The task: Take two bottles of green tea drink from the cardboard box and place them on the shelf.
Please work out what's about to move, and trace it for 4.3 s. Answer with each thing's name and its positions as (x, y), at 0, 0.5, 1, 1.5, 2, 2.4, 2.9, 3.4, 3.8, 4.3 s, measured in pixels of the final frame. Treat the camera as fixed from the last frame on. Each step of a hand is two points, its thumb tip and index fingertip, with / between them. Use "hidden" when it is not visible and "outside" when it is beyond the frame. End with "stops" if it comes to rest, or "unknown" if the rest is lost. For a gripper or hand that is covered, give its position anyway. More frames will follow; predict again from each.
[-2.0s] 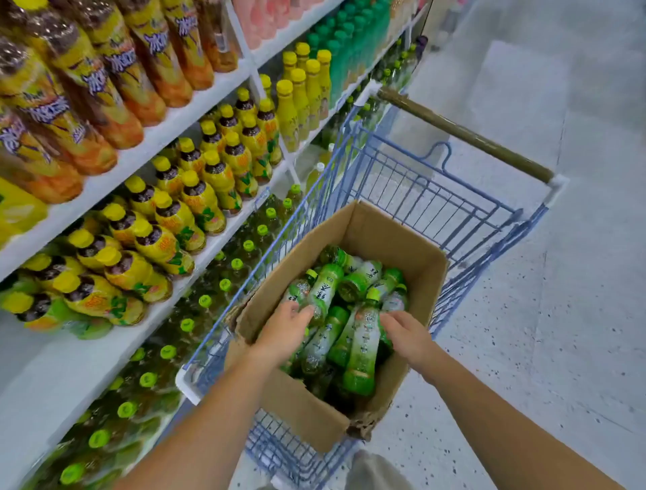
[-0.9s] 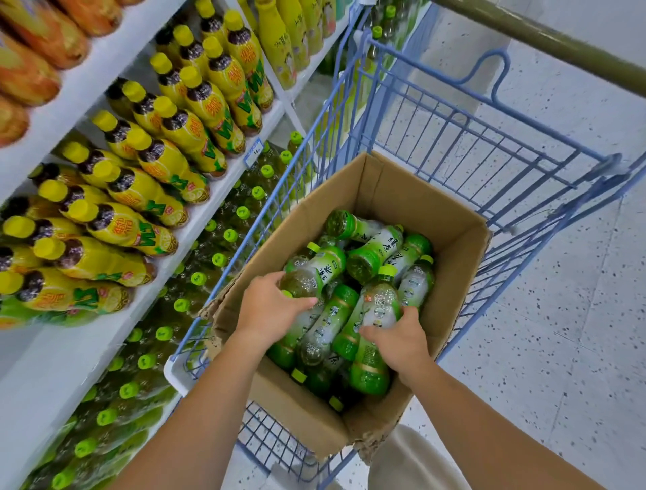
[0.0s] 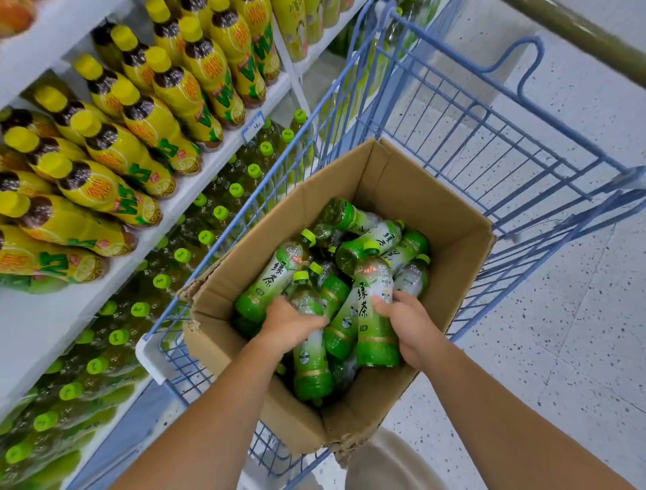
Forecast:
green tea bottle: (309, 338) (302, 324) (189, 438) hidden hidden outside outside outside outside outside
green tea bottle: (374, 308) (380, 303) (326, 360) outside outside outside outside outside outside outside
left hand: (329, 316)/(290, 303) (319, 317)/(294, 294) (216, 365)/(231, 347) outside outside outside outside outside outside outside
right hand: (372, 298)/(370, 295) (361, 300)/(359, 295) (298, 374)/(309, 323) outside outside outside outside outside outside outside

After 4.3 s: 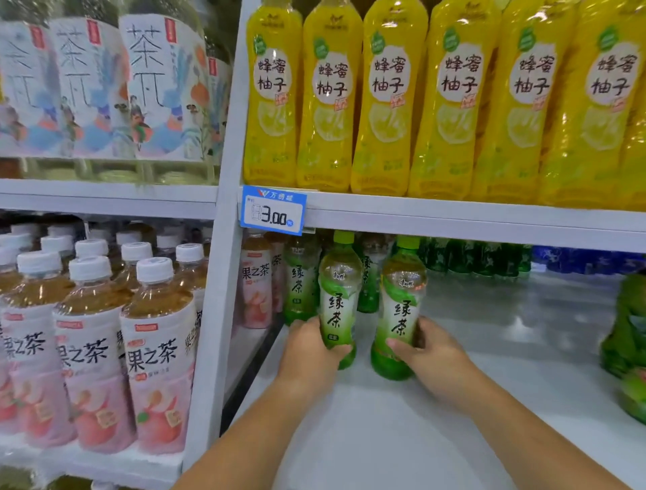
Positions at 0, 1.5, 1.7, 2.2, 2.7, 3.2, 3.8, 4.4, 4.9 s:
green tea bottle: (339, 299) (337, 275) (336, 275) (336, 276) (341, 281) (341, 281) (341, 281) (341, 281) hidden
green tea bottle: (400, 308) (371, 279) (370, 279) (369, 279) (381, 288) stops
left hand: (348, 342)/(334, 327) (342, 308)/(327, 310) (342, 307)/(327, 307) (330, 305)/(325, 303) (337, 314)/(326, 312) (359, 362)/(348, 360) (438, 482)/(415, 489) unknown
right hand: (384, 338)/(390, 322) (365, 310)/(370, 296) (364, 309)/(372, 294) (365, 311)/(374, 299) (385, 327)/(392, 320) (421, 377)/(416, 365) outside/(595, 481) unknown

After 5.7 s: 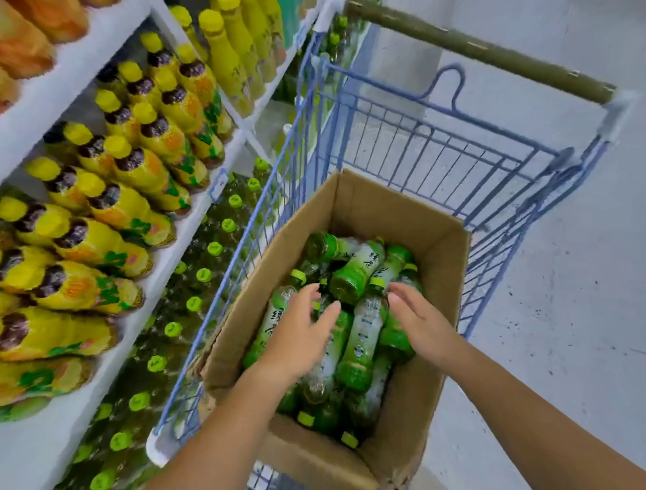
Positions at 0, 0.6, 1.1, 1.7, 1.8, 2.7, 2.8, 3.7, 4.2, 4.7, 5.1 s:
green tea bottle: (358, 270) (359, 273) (327, 287) (308, 320) (308, 323) (281, 341) (280, 347) outside outside outside outside
green tea bottle: (364, 335) (364, 335) (364, 335) (363, 332) (363, 332) (343, 333) (345, 335) outside outside outside outside
left hand: (338, 300)/(322, 281) (377, 260)/(353, 264) (342, 296)/(319, 287) (323, 330)/(315, 320) (321, 332)/(314, 322) (291, 344)/(292, 330) (287, 347)/(291, 336) outside outside outside outside
right hand: (388, 293)/(386, 280) (384, 300)/(393, 297) (381, 319)/(390, 316) (338, 324)/(352, 349) (336, 331)/(352, 353) (318, 350)/(325, 336) (321, 356)/(328, 341) outside outside outside outside

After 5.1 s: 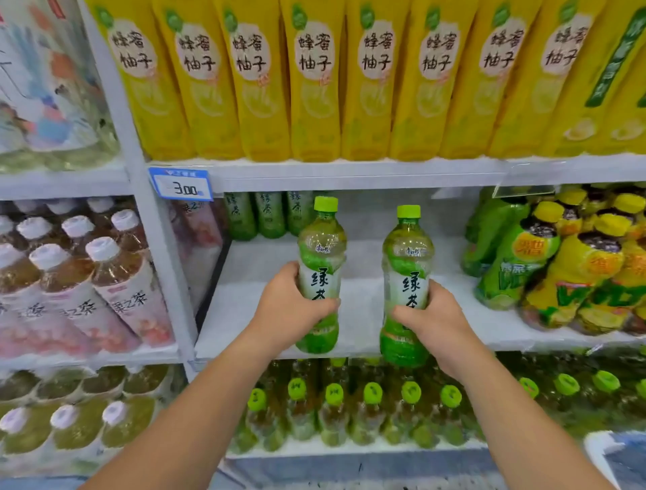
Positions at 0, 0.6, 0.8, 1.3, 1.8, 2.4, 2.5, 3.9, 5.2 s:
green tea bottle: (321, 277) (324, 279) (324, 281) (326, 273) (332, 237) (332, 207) (331, 205) (330, 195) (328, 203)
green tea bottle: (407, 287) (396, 280) (395, 282) (389, 280) (377, 238) (370, 206) (369, 204) (360, 194) (358, 204)
left hand: (338, 303)/(319, 279) (340, 293)/(327, 270) (344, 299)/(329, 269) (338, 307)/(326, 284) (341, 268)/(325, 252) (339, 233)/(328, 228) (338, 229)/(327, 228) (335, 219)/(326, 220) (331, 249)/(316, 236)
right hand: (390, 313)/(395, 294) (376, 301)/(389, 280) (373, 300)/(386, 277) (374, 312)/(384, 284) (364, 265)/(374, 246) (361, 231)/(372, 215) (360, 228)/(371, 215) (355, 219)/(358, 204) (369, 236)/(371, 238)

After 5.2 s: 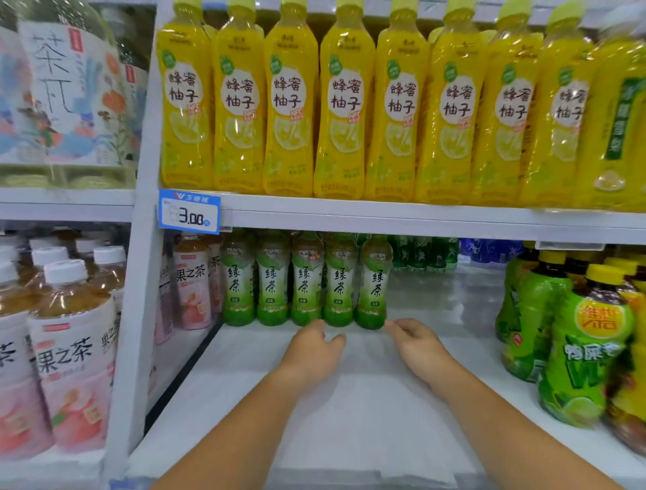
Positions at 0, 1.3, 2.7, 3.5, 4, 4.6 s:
left hand: (341, 331)/(323, 320) outside/(594, 326) unknown
right hand: (387, 319)/(389, 324) outside unknown

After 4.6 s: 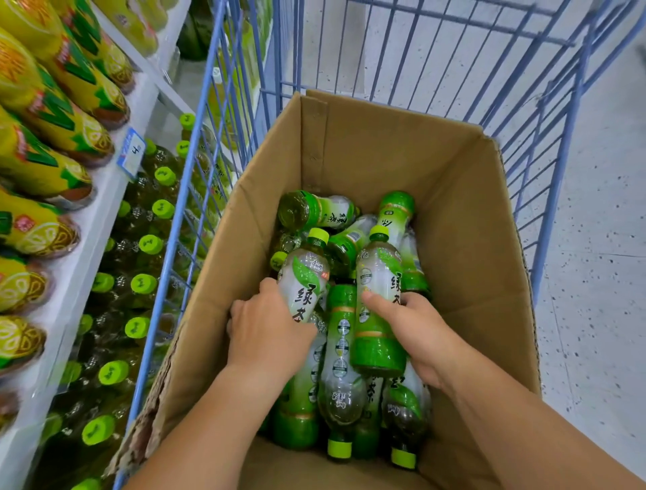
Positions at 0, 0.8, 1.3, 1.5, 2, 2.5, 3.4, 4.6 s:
green tea bottle: (300, 295) (307, 307) (296, 364) (253, 480) outside hidden outside outside
green tea bottle: (378, 302) (396, 305) (467, 331) (474, 410) hidden hidden outside outside
left hand: (312, 323)/(285, 303) (340, 328)/(317, 304) (371, 412)/(320, 355) outside/(274, 481) unknown
right hand: (359, 294)/(372, 300) (363, 315)/(374, 299) (425, 346)/(428, 314) (421, 432)/(410, 384) unknown

